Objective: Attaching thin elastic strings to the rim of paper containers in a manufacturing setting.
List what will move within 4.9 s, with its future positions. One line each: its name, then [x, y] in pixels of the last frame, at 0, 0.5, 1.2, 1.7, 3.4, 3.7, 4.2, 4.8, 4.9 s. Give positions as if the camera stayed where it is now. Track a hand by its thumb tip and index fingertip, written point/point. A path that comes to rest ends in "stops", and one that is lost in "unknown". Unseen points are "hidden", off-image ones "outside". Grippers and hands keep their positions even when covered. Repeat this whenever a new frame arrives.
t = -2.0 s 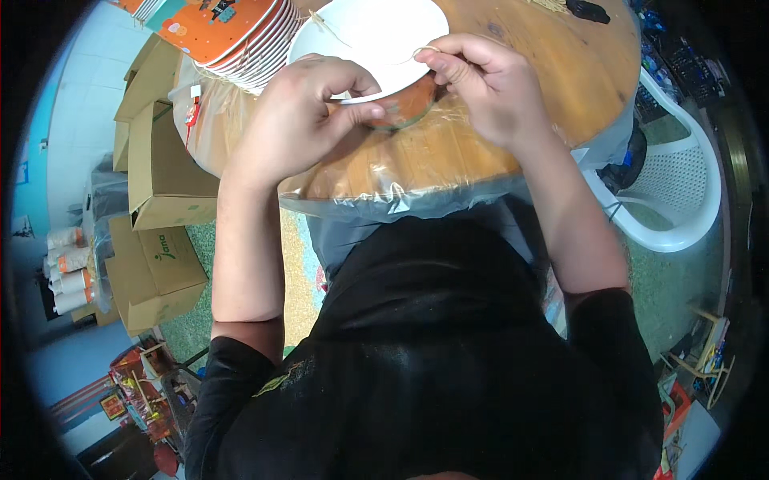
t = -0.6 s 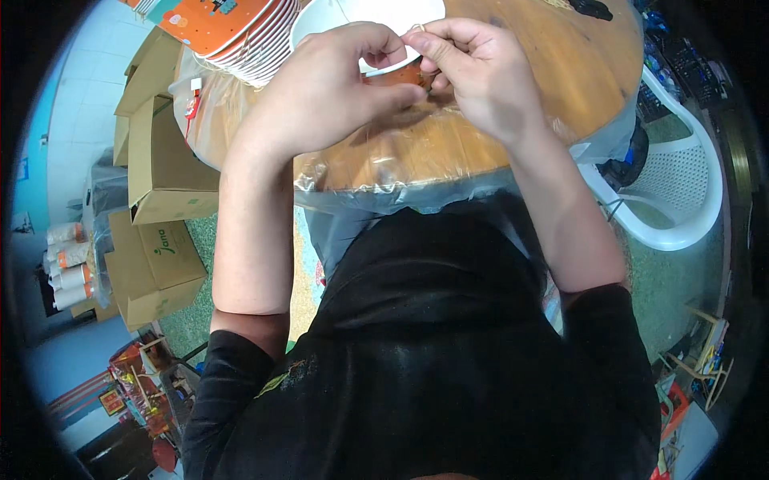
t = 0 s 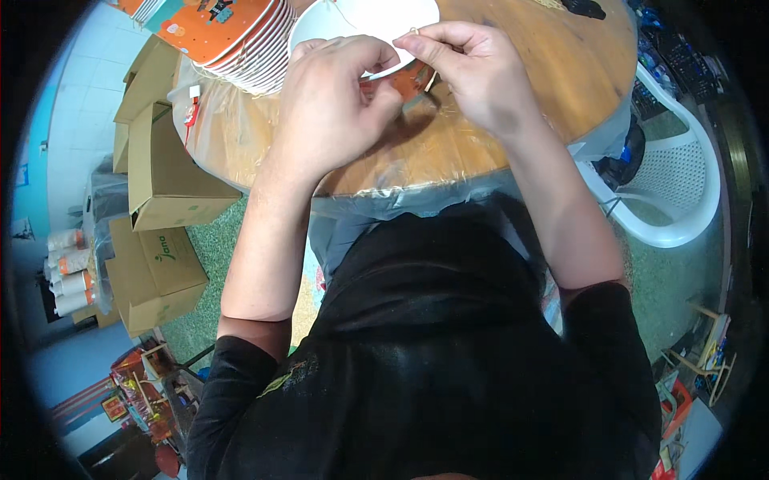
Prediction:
thin tan string: [415, 34] [417, 33] [446, 53] [402, 113] [419, 73] [424, 70] [411, 67] stops
left hand: [394, 84]/[386, 67] [399, 75]/[387, 64] [445, 146]/[445, 122] [415, 145]/[393, 124] [391, 86]/[392, 81] [400, 87]/[397, 89] [400, 70]/[389, 67] [410, 61]/[399, 66] [412, 60]/[402, 62]
right hand: [409, 41]/[397, 44] [411, 43]/[399, 44] [453, 62]/[420, 70] [411, 151]/[397, 111] [417, 102]/[427, 99] [419, 96]/[428, 90] [442, 52]/[421, 40] [428, 68]/[434, 48] [427, 70]/[435, 49]

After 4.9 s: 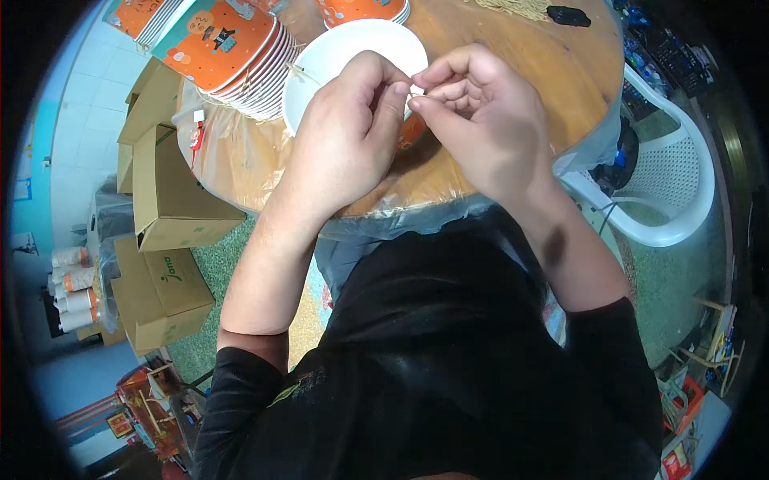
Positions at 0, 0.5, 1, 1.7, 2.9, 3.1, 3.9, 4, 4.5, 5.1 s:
orange and teal paper bucket: [361, 74] [366, 75] [371, 70] [378, 73] [378, 78] [384, 79] stops
thin tan string: [411, 96] [412, 88] [432, 104] [437, 108] [428, 117] [430, 128] [427, 93] [433, 93] stops
left hand: [407, 89]/[398, 91] [415, 96]/[408, 90] [413, 112]/[436, 93] [425, 115]/[415, 107] [426, 96]/[423, 89] [424, 93]/[420, 72] [407, 86]/[412, 70] [416, 95]/[426, 82] [422, 88]/[423, 76] [428, 85]/[420, 62]
right hand: [421, 98]/[428, 77] [423, 98]/[435, 87] [444, 97]/[465, 89] [459, 109]/[469, 109] [437, 129]/[447, 122] [440, 149]/[449, 142] [449, 86]/[442, 77] [448, 86]/[438, 82] [438, 93]/[428, 92] [439, 97]/[432, 101]

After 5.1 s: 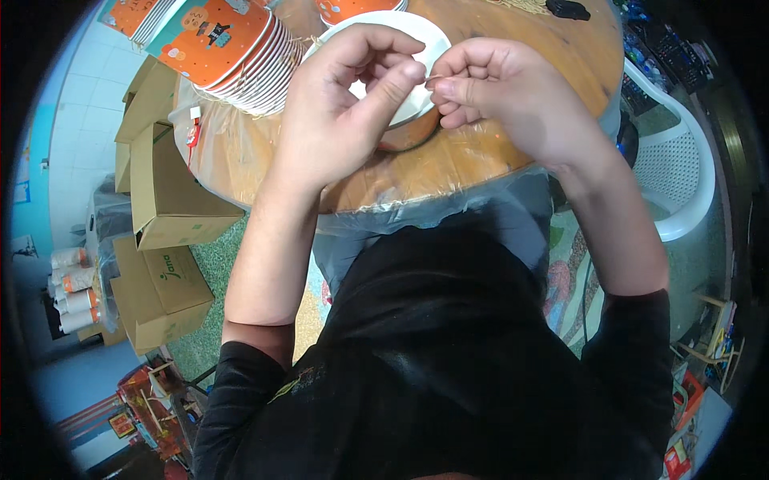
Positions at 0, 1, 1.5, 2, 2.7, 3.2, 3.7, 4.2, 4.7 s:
orange and teal paper bucket: [382, 74] [379, 72] [380, 73] [370, 68] [383, 74] outside [173, 19] [204, 30] [204, 30]
thin tan string: [430, 80] [436, 95] [445, 110] [444, 117] [450, 139] [223, 40] [207, 89] [219, 100] [219, 100]
orange and teal paper bucket: [361, 6] [361, 6] [361, 6] [361, 6] [361, 6] [361, 6] [361, 6] [361, 6] outside
left hand: [424, 75]/[416, 52] [431, 104]/[429, 74] [437, 93]/[448, 89] [421, 98]/[421, 98] [422, 145]/[409, 114] [192, 48]/[193, 50] [193, 96]/[198, 81] [329, 119]/[320, 109] [351, 123]/[340, 112]
right hand: [435, 88]/[429, 92] [457, 107]/[459, 95] [453, 115]/[455, 105] [461, 121]/[471, 112] [470, 135]/[494, 82] outside [164, 33]/outside [191, 18]/outside outside

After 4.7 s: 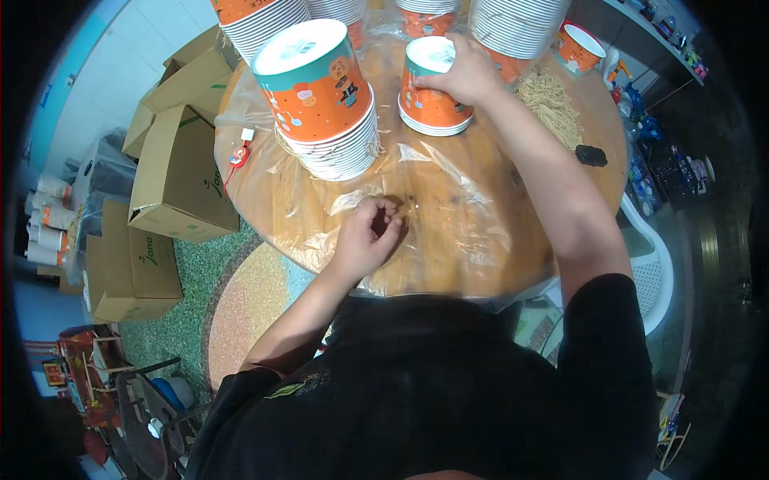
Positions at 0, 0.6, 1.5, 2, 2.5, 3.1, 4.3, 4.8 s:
orange and teal paper bucket: [435, 82] [435, 72] [438, 173] [459, 202] [399, 176] [420, 170] stops
thin tan string: hidden hidden hidden hidden hidden [529, 135] [460, 251] [450, 249]
left hand: [399, 219]/[393, 206] [430, 182]/[427, 146] [418, 249]/[440, 232] [406, 249]/[396, 201] [404, 250]/[412, 224] [436, 240]/[442, 213] [460, 260]/[459, 251] [440, 257]/[448, 245]
right hand: [419, 84]/[453, 37] [420, 72]/[467, 27] [476, 249]/[534, 159] [460, 264]/[509, 175] [505, 184]/[510, 173] [535, 136]/[536, 135] [476, 233]/[469, 233] [477, 236]/[472, 233]

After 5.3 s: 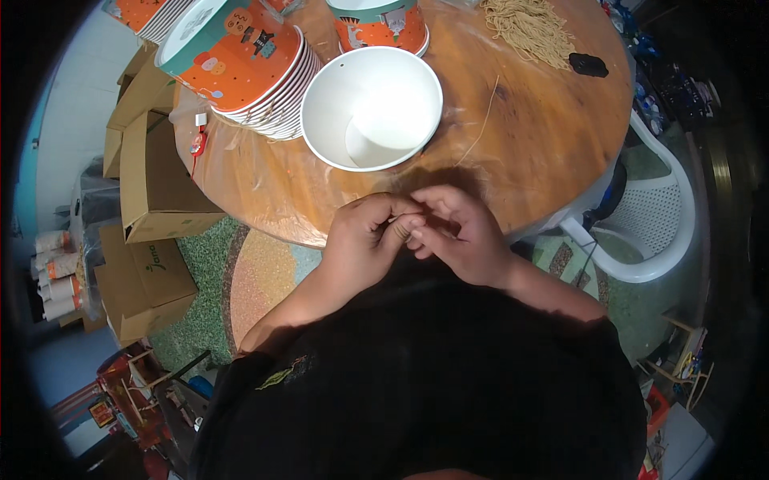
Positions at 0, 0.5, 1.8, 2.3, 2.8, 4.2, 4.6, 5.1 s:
orange and teal paper bucket: [371, 109] [371, 109] [375, 106] [378, 106] [379, 106] [384, 100] [383, 102] [394, 111]
thin tan string: [411, 216] [411, 201] [418, 168] [417, 163] [414, 161] [426, 144] [430, 158] [427, 155]
left hand: [419, 214]/[415, 212] [414, 211]/[405, 185] [391, 164]/[401, 135] [388, 173]/[408, 144] [391, 148]/[401, 142] [413, 155]/[411, 147] [408, 145]/[410, 136] [419, 155]/[418, 136]
right hand: [417, 234]/[411, 192] [429, 207]/[430, 203] [423, 174]/[429, 173] [417, 173]/[424, 172] [412, 173]/[419, 172] [416, 172]/[417, 167] [461, 169]/[458, 164] [444, 144]/[449, 134]

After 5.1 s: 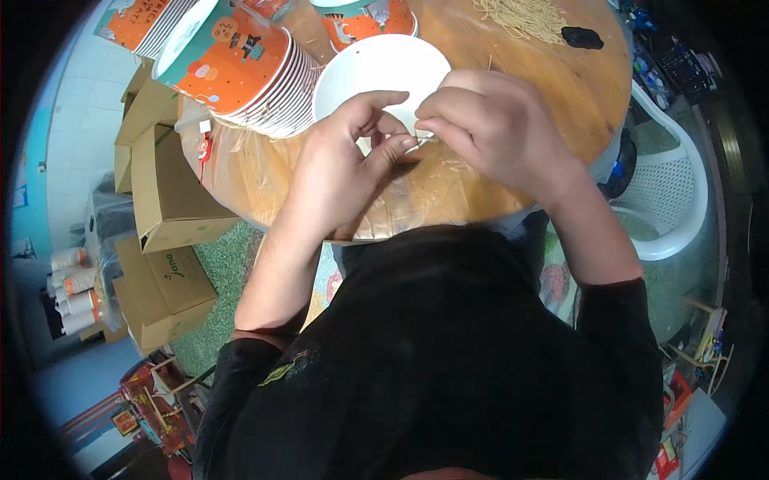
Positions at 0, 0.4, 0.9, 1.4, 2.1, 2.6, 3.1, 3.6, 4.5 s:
thin tan string: [418, 136] [417, 124] [412, 127] [414, 129] [426, 124] [426, 127] [417, 131] [417, 137] [418, 117]
left hand: [410, 137]/[409, 119] [411, 137]/[405, 131] [410, 132]/[408, 124] [416, 131]/[407, 112] [422, 148]/[414, 136] [417, 145]/[411, 140] [411, 143]/[401, 137] [411, 148]/[402, 142] [422, 126]/[413, 111]
right hand: [433, 123]/[436, 111] [424, 129]/[433, 119] [423, 144]/[428, 130] [424, 133]/[419, 137] [439, 126]/[425, 135] [431, 132]/[419, 133] [434, 130]/[430, 114] [433, 133]/[431, 127] [435, 121]/[431, 113]

